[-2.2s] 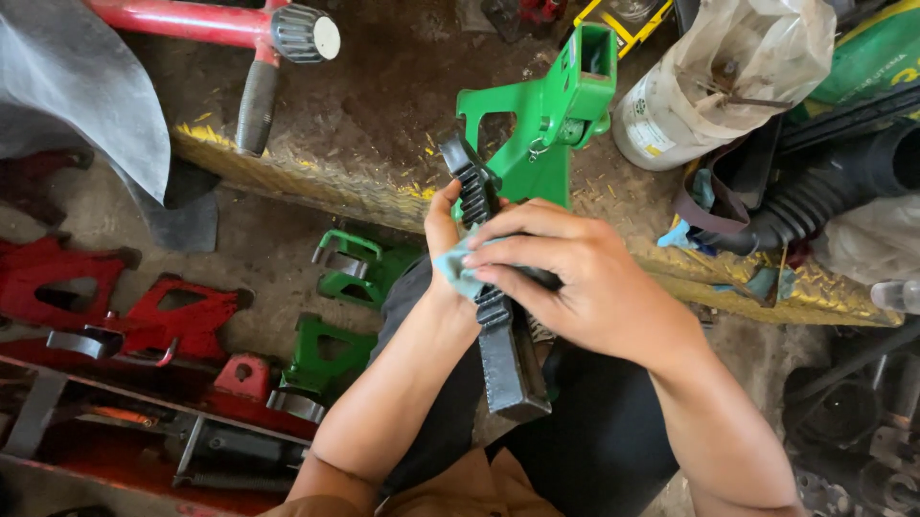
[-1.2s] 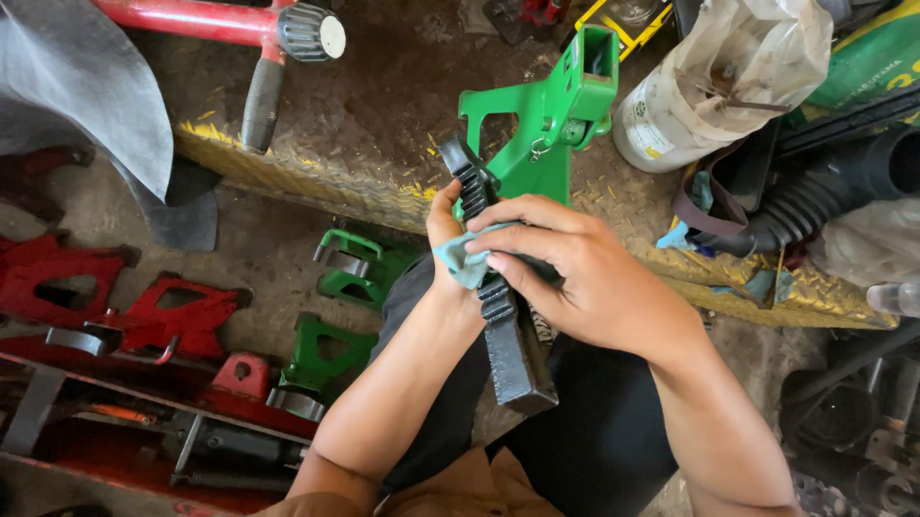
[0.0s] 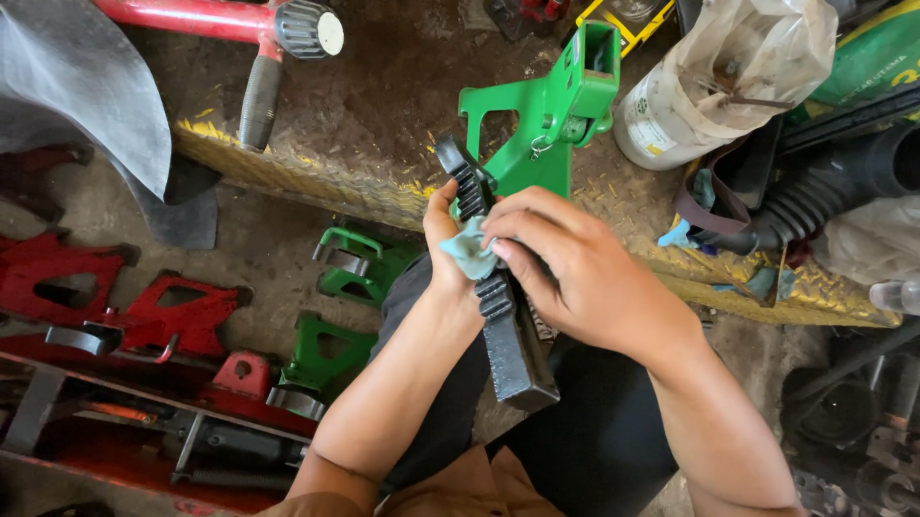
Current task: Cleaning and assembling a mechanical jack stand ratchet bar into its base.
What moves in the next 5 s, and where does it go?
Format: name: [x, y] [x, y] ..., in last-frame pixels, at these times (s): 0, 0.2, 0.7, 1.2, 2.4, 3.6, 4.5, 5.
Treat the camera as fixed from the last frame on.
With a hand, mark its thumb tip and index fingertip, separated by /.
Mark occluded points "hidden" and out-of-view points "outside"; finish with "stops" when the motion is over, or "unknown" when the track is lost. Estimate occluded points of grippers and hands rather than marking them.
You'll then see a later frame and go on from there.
black toothed ratchet bar: [494, 289] [489, 286] [491, 288] [493, 286] [490, 273] [482, 260] [479, 258] [476, 248]
light blue rag: [471, 250] [474, 244] [465, 251] [472, 245] [480, 235] [490, 412] [502, 387] [489, 393]
right hand: [496, 253]/[492, 237] [507, 245]/[499, 231] [483, 256]/[482, 237] [486, 253]/[499, 239] [499, 242]/[507, 238] [494, 410]/[515, 407] [486, 376]/[500, 370] [510, 324]/[508, 339]

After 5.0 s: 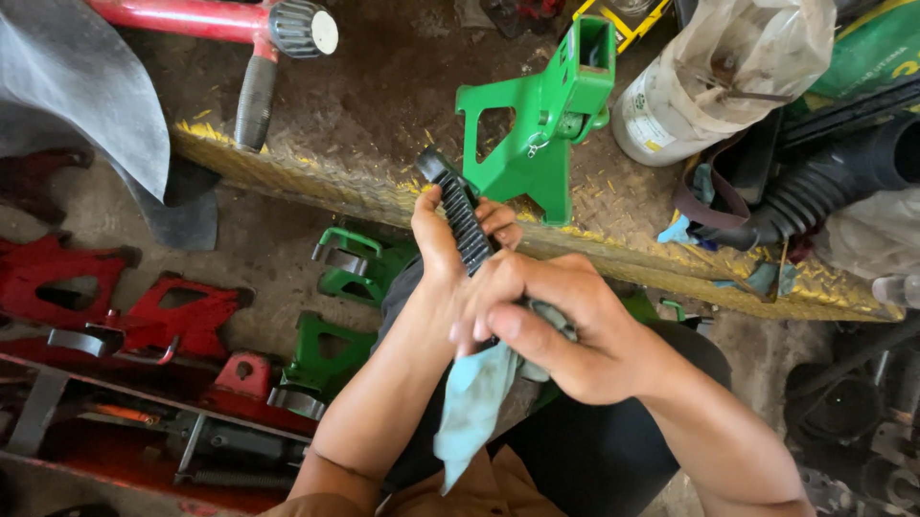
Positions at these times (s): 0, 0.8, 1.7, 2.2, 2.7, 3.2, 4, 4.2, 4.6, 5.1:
light blue rag: [482, 391] [536, 336] [531, 337] [527, 319] [525, 308] [524, 313] [526, 303] stops
right hand: [502, 322]/[500, 337] [595, 314]/[547, 289] [529, 332]/[513, 281] [481, 366]/[481, 313] [489, 352]/[476, 290] [476, 368]/[478, 290] [506, 318]/[483, 287] [496, 335]/[482, 290] stops

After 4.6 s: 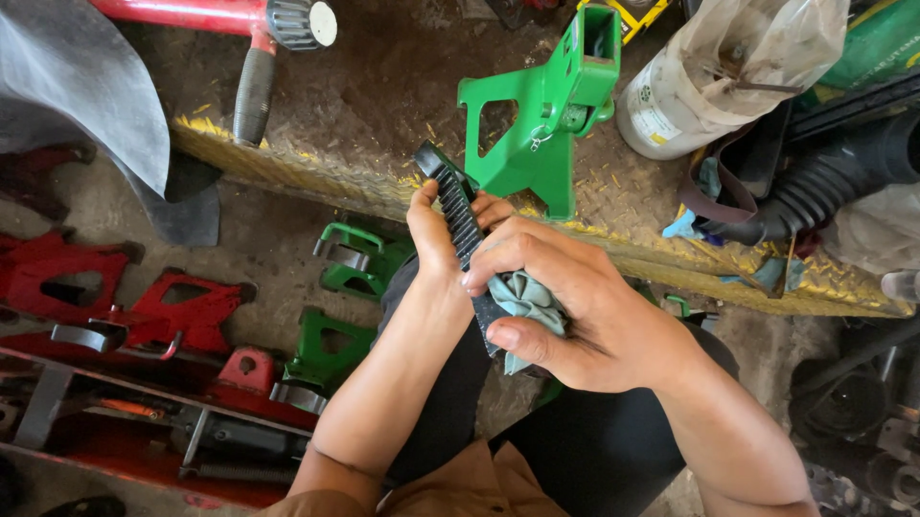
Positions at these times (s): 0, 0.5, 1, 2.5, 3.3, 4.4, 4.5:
black toothed ratchet bar: [466, 243] [468, 241] [467, 241] [467, 241] [484, 262] [648, 446] [560, 340]
light blue rag: [526, 304] [527, 304] [525, 304] [526, 309] [743, 223] [578, 372] [581, 386]
left hand: [432, 177]/[466, 201] [432, 176]/[467, 199] [431, 177]/[466, 200] [435, 179]/[468, 203] [473, 142]/[507, 174] [589, 348]/[579, 304] [578, 381]/[583, 289]
right hand: [490, 339]/[481, 286] [490, 337]/[481, 285] [490, 327]/[474, 284] [474, 372]/[477, 290] [840, 140]/[744, 208] [679, 396]/[613, 394] [628, 429]/[602, 419]

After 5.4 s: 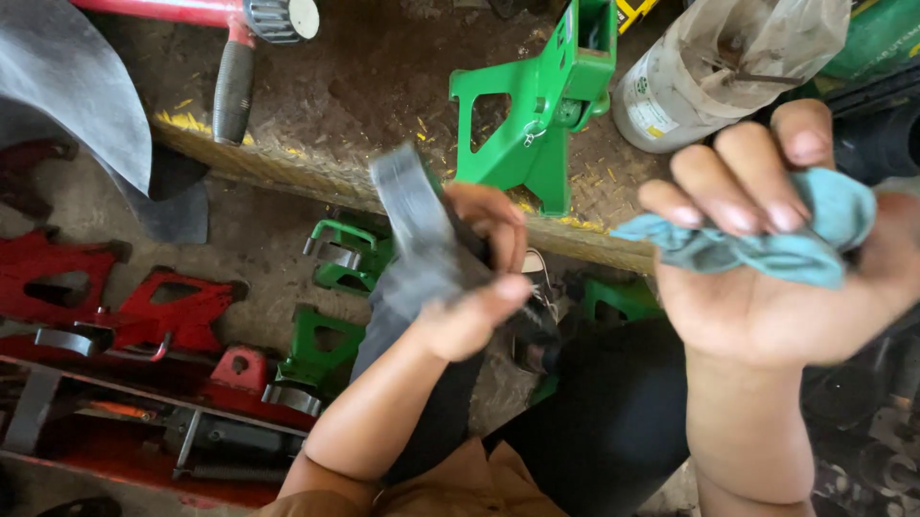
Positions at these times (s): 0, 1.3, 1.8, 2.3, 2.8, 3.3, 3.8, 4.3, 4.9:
black toothed ratchet bar: [438, 258] [461, 241] [423, 242] [471, 247] [463, 260] [472, 304] [455, 277] [425, 219] [375, 202]
light blue rag: [776, 241] [453, 284] [443, 288] [473, 290] [479, 319] [466, 238] [561, 198] [688, 117] [598, 162]
left hand: [530, 283]/[512, 213] [404, 166]/[532, 129] [366, 188]/[481, 144] [408, 168]/[513, 145] [404, 162]/[512, 143] [408, 158]/[517, 144] [382, 152]/[483, 141] [333, 136]/[358, 159] [415, 170]/[396, 179]
right hand: [902, 187]/[809, 208] [475, 320]/[454, 282] [466, 324]/[452, 282] [521, 329]/[477, 275] [508, 358]/[480, 322] [488, 255]/[476, 214] [574, 208]/[575, 172] [749, 84]/[730, 73] [620, 82]/[599, 96]

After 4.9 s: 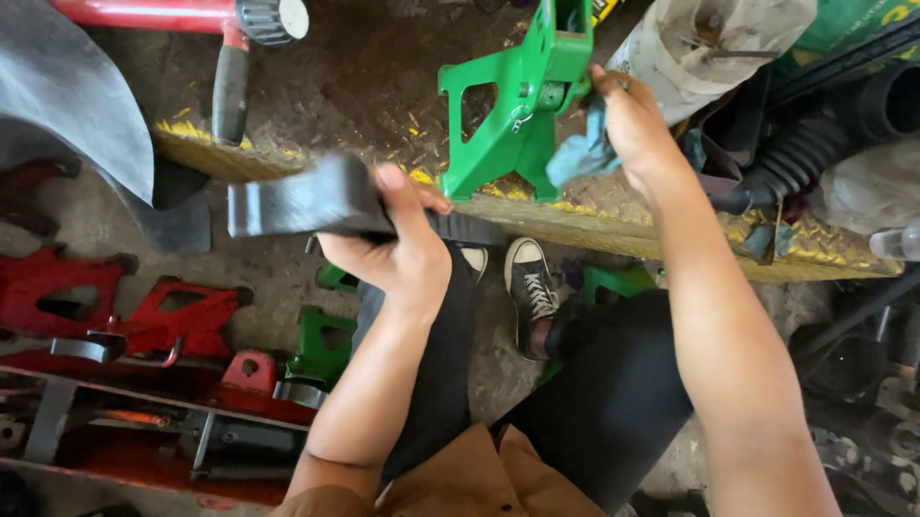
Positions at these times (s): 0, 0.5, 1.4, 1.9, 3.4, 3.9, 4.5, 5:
black toothed ratchet bar: [359, 205] [392, 264] [622, 62] [472, 28] [368, 126] [375, 129] [456, 75] [456, 75]
light blue rag: [584, 151] [563, 138] [581, 129] [581, 146] [618, 67] [595, 75] [574, 18] outside
green jack stand base: [520, 101] [514, 105] [526, 104] [525, 107] [507, 108] [519, 106] [533, 120] [640, 96]
left hand: [396, 172]/[379, 182] [419, 210]/[375, 176] outside [447, 56]/[410, 25] [410, 53]/[380, 41] [417, 70]/[385, 53] outside outside
right hand: [598, 70]/[580, 85] [578, 65]/[568, 82] [587, 69]/[576, 69] [586, 72]/[571, 96] [672, 26]/[686, 13] [557, 77]/[576, 37] [505, 86]/[543, 23] [579, 27]/outside

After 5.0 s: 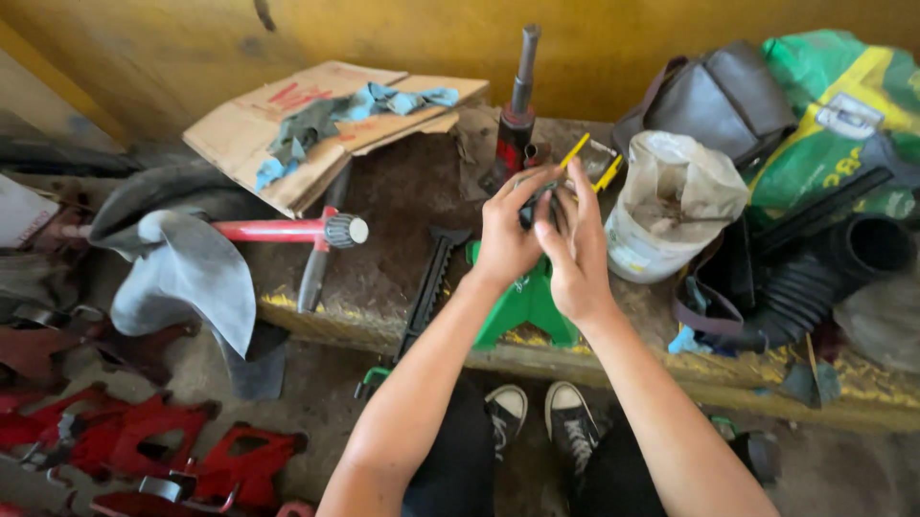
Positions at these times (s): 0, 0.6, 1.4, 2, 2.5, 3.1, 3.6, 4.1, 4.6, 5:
light blue rag: [546, 204] [539, 185] [554, 182] [563, 191] [569, 194] [564, 204] [581, 232] [594, 256] [605, 275] [598, 239]
green jack stand base: [526, 294] [526, 294] [540, 270] [544, 266] [546, 270] [553, 293] [553, 293] [553, 293] [553, 293] [540, 280]
left hand: [552, 198]/[562, 169] [501, 161]/[512, 142] [537, 185]/[557, 190] [546, 186]/[572, 189] [542, 189]/[560, 185] [570, 227]/[532, 170] [574, 233]/[580, 183] [627, 272]/[648, 192] [601, 220]/[562, 154] [539, 188]/[541, 189]
right hand: [542, 227]/[574, 162] [538, 214]/[556, 172] [555, 209]/[579, 178] [581, 203]/[585, 186] [608, 200]/[595, 193] [608, 203]/[599, 199] [579, 228]/[582, 203] [632, 246]/[615, 235] [590, 278]/[595, 263] [587, 258]/[587, 240]

